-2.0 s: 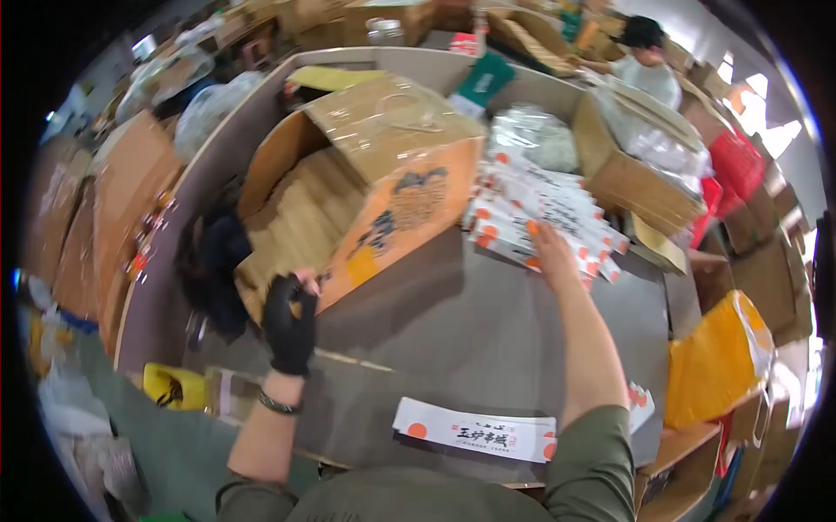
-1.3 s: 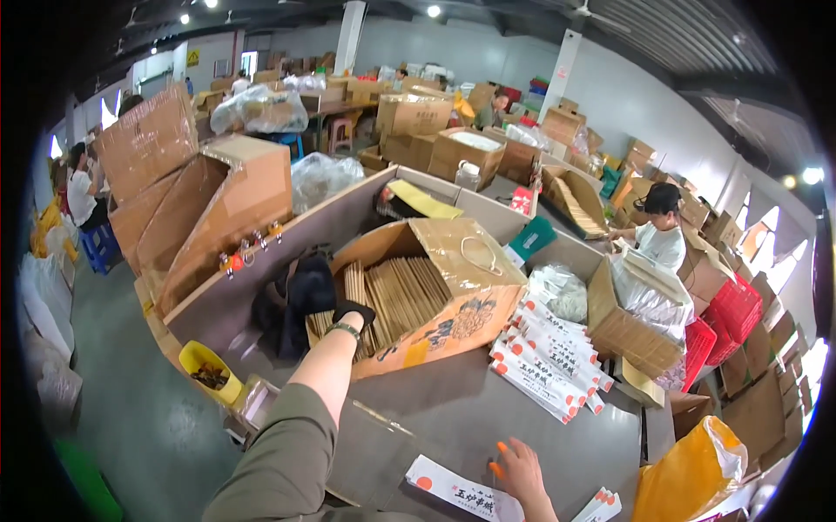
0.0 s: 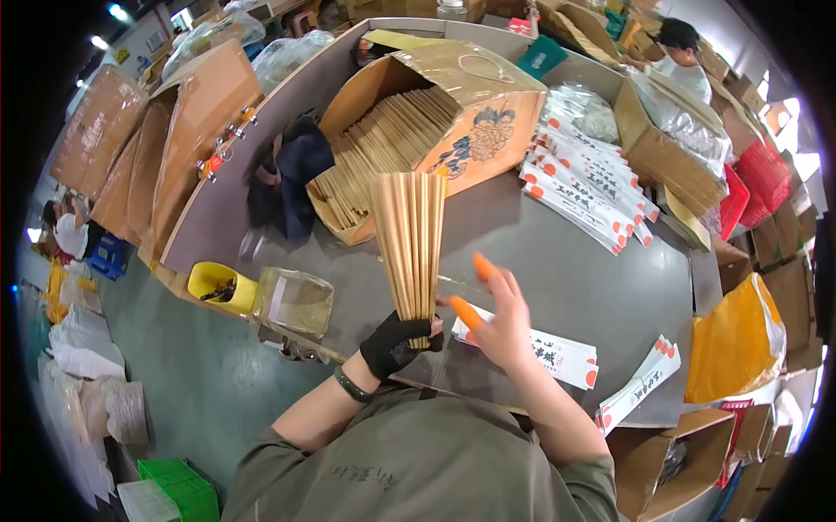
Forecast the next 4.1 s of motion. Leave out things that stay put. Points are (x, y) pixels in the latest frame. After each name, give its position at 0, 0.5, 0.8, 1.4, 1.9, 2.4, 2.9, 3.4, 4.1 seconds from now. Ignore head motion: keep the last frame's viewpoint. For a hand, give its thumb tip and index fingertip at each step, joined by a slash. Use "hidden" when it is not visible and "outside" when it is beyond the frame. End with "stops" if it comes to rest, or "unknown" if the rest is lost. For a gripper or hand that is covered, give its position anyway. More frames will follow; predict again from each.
bundle of wooden chopsticks: (410, 254) (409, 250) (401, 249) (403, 261) (416, 266) (410, 235) (476, 401) (479, 411) (439, 310)
white printed paper sleeve: hidden hidden (531, 353) (555, 331) (559, 334) (538, 327) (539, 317) stops
left hand: (438, 326)/(444, 303) (430, 320)/(431, 303) (410, 313)/(402, 304) (375, 313)/(366, 294) (369, 296)/(365, 275) (439, 295)/(431, 290) (430, 383)/(427, 369) (437, 390)/(439, 376) (433, 315)/(427, 301)
right hand: (460, 303)/(480, 260) (497, 357)/(495, 338) (493, 356)/(495, 346) (520, 324)/(529, 324) (526, 330)/(526, 322) (479, 313)/(481, 299) (482, 329)/(480, 320) (482, 322)/(475, 314) (394, 351)/(438, 274)

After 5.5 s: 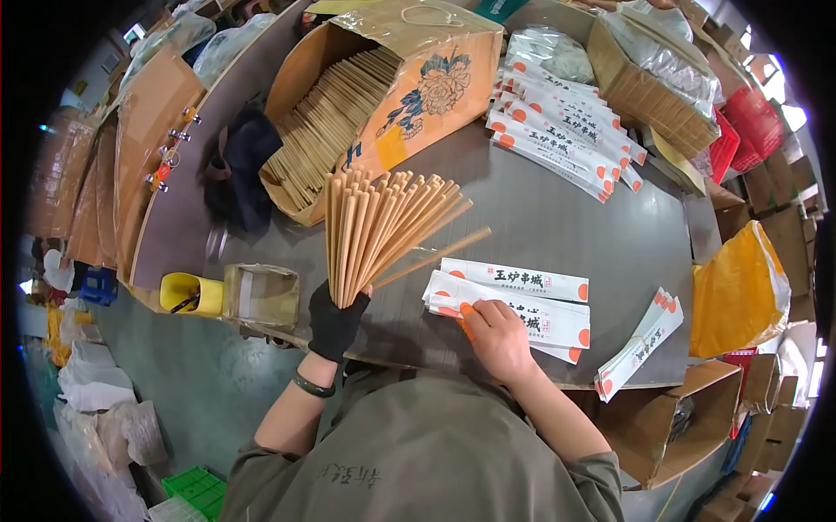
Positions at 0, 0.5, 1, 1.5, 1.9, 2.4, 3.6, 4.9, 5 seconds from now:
bundle of wooden chopsticks: (372, 232) (339, 242) (360, 181) (350, 220) (336, 230) (363, 261) (350, 233) stops
white printed paper sleeve: (507, 317) (520, 304) (507, 270) (514, 230) (514, 230) (514, 230) (514, 230) hidden hidden
white printed paper sleeve: hidden hidden hidden (510, 319) (521, 318) (521, 301) (551, 248) stops
white printed paper sleeve: hidden hidden hidden hidden hidden hidden (513, 311) (513, 230) (513, 230)
left hand: (368, 290)/(357, 276) (344, 293)/(329, 277) (406, 261)/(401, 252) (363, 283)/(352, 268) (346, 295)/(337, 279) (335, 307)/(321, 283) (347, 294)/(336, 279) stops
right hand: (467, 325)/(468, 316) (489, 292)/(500, 296) (453, 286)/(454, 269) (465, 327)/(467, 316) (470, 313)/(481, 310) (483, 304)/(491, 297) (474, 310)/(484, 303) (486, 288)/(501, 291) (489, 283)/(505, 285)

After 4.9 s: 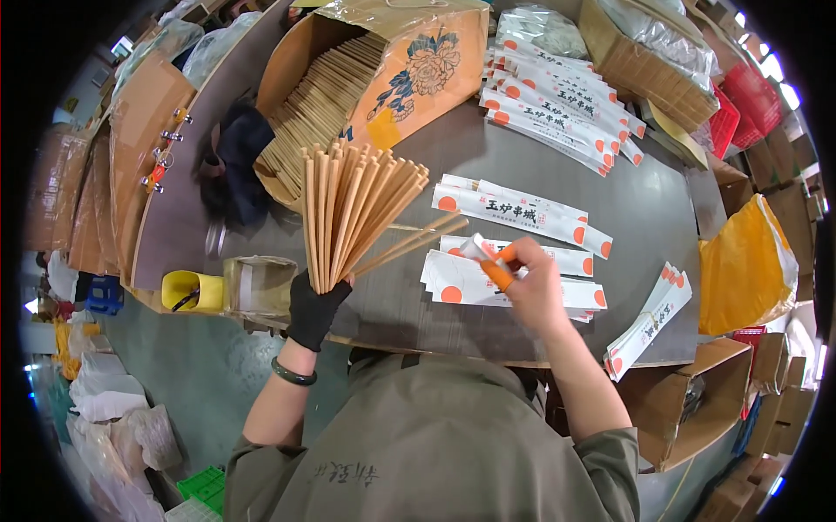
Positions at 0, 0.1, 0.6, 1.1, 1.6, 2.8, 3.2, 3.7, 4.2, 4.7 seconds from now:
bundle of wooden chopsticks: (347, 211) (351, 216) (368, 159) (365, 195) (358, 205) (364, 181) (343, 201) (351, 170) (357, 188) (347, 209)
white printed paper sleeve: (520, 274) (524, 270) (508, 234) (518, 222) (518, 222) hidden hidden hidden hidden hidden
white printed paper sleeve: hidden hidden hidden (520, 288) (536, 261) (540, 229) stops
white printed paper sleeve: hidden hidden hidden hidden hidden (514, 294) (528, 279) (475, 275) (521, 216) (521, 216)
white printed paper sleeve: hidden hidden hidden hidden hidden hidden hidden hidden (510, 292) (529, 270)
left hand: (349, 279)/(339, 264) (346, 284)/(336, 268) (407, 242)/(408, 241) (378, 264)/(376, 268) (353, 280)/(349, 282) (380, 244)/(375, 244) (354, 264)/(342, 250) (393, 254)/(393, 246) (370, 251)/(366, 245) (342, 274)/(332, 261)
right hand: (487, 267)/(502, 269) (488, 261)/(506, 262) (462, 264)/(466, 247) (475, 303)/(478, 296) (489, 257)/(502, 252) (473, 310)/(467, 292) (483, 279)/(492, 275) (454, 278)/(453, 268) (470, 307)/(465, 290) (490, 263)/(503, 260)

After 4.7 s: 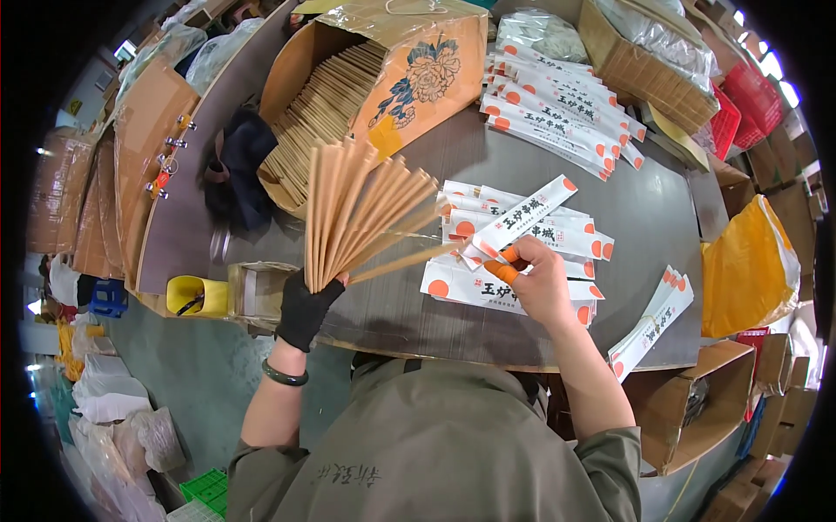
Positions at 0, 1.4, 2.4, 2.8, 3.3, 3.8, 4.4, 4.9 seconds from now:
bundle of wooden chopsticks: (350, 215) (356, 224) (370, 166) (362, 194) (350, 216) (358, 211) (361, 216) (368, 177)
white printed paper sleeve: (529, 275) (513, 208) (513, 208) hidden hidden hidden hidden hidden
white printed paper sleeve: hidden (541, 284) (484, 264) (507, 206) stops
white printed paper sleeve: hidden hidden hidden (511, 303) (537, 277) (534, 271) (545, 276) (524, 199)
left hand: (345, 280)/(336, 266) (334, 277)/(319, 256) (409, 248)/(411, 239) (373, 258)/(367, 258) (345, 281)/(335, 264) (346, 274)/(336, 259) (343, 275)/(333, 258) (387, 245)/(385, 242)
right hand: (491, 268)/(503, 266) (491, 283)/(502, 282) (445, 268)/(443, 253) (468, 315)/(464, 300) (498, 269)/(511, 271) (497, 281)/(502, 272) (505, 278)/(517, 272) (475, 283)/(474, 261)

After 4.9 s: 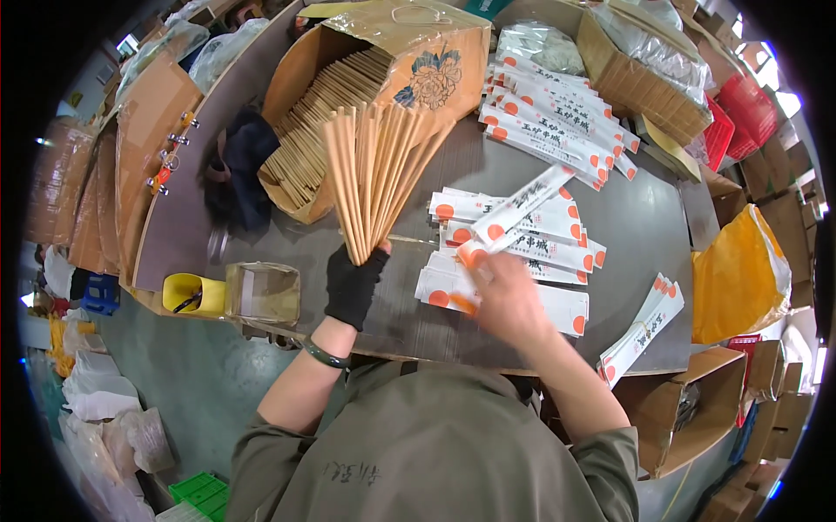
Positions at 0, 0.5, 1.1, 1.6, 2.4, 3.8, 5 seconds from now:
bundle of wooden chopsticks: (371, 180) (352, 213) (359, 226) (383, 152) (410, 209) (449, 242) (423, 209)
stack of white paper sleeves: (502, 299) (502, 299) (502, 299) (502, 299) (507, 296) (504, 323) (506, 322)
white printed paper sleeve: hidden (517, 307) (538, 290) (566, 241) (536, 238) stops
left hand: (388, 248)/(385, 245) (362, 277)/(355, 273) (346, 293)/(337, 276) (380, 231)/(368, 222) (417, 279)/(411, 270) (435, 318)/(429, 294) (445, 284)/(442, 271)
right hand: (473, 288)/(473, 266) (471, 318)/(470, 302) (488, 291)/(497, 284) (525, 236)/(526, 228) (535, 310)/(534, 283) (519, 346)/(524, 314) (518, 334)/(515, 314)

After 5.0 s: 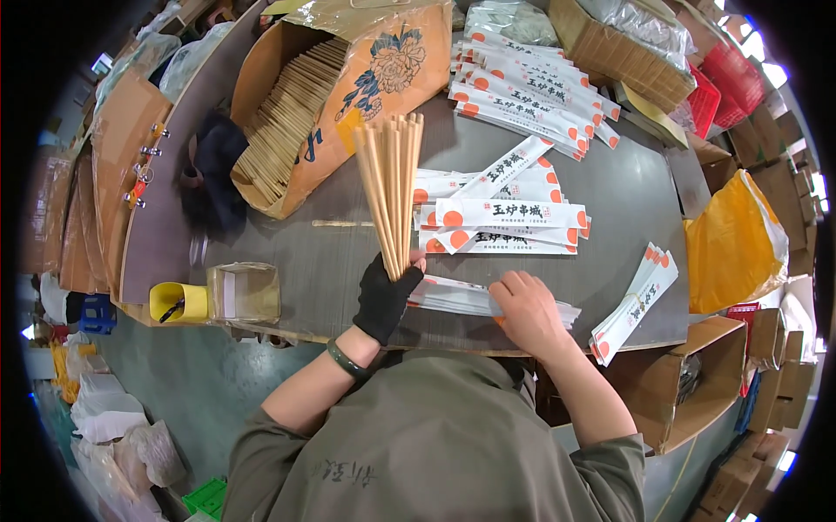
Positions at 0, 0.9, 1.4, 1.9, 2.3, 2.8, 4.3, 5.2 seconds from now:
bundle of wooden chopsticks: (392, 193) (330, 207) (385, 221) (391, 224) (340, 220) (319, 240) (306, 231) (325, 241)
stack of white paper sleeves: (486, 301) (492, 285) (490, 287) stops
white printed paper sleeve: hidden (470, 321) (462, 308) stops
white printed paper sleeve: hidden hidden hidden (491, 293) (498, 288) (502, 269) (482, 201) (482, 201)
left hand: (421, 267)/(417, 254) (384, 276)/(386, 269) (396, 295)/(393, 276) (405, 296)/(402, 276) (355, 286)/(349, 282) (332, 304)/(327, 294) (323, 297)/(322, 293) (319, 307)/(306, 288)
right hand: (502, 314)/(496, 293) (507, 319)/(499, 289) (466, 321)/(455, 274) (452, 317)/(437, 277) (455, 318)/(451, 306) (454, 270)/(469, 270) (450, 291)/(458, 286) (468, 268)/(460, 258)

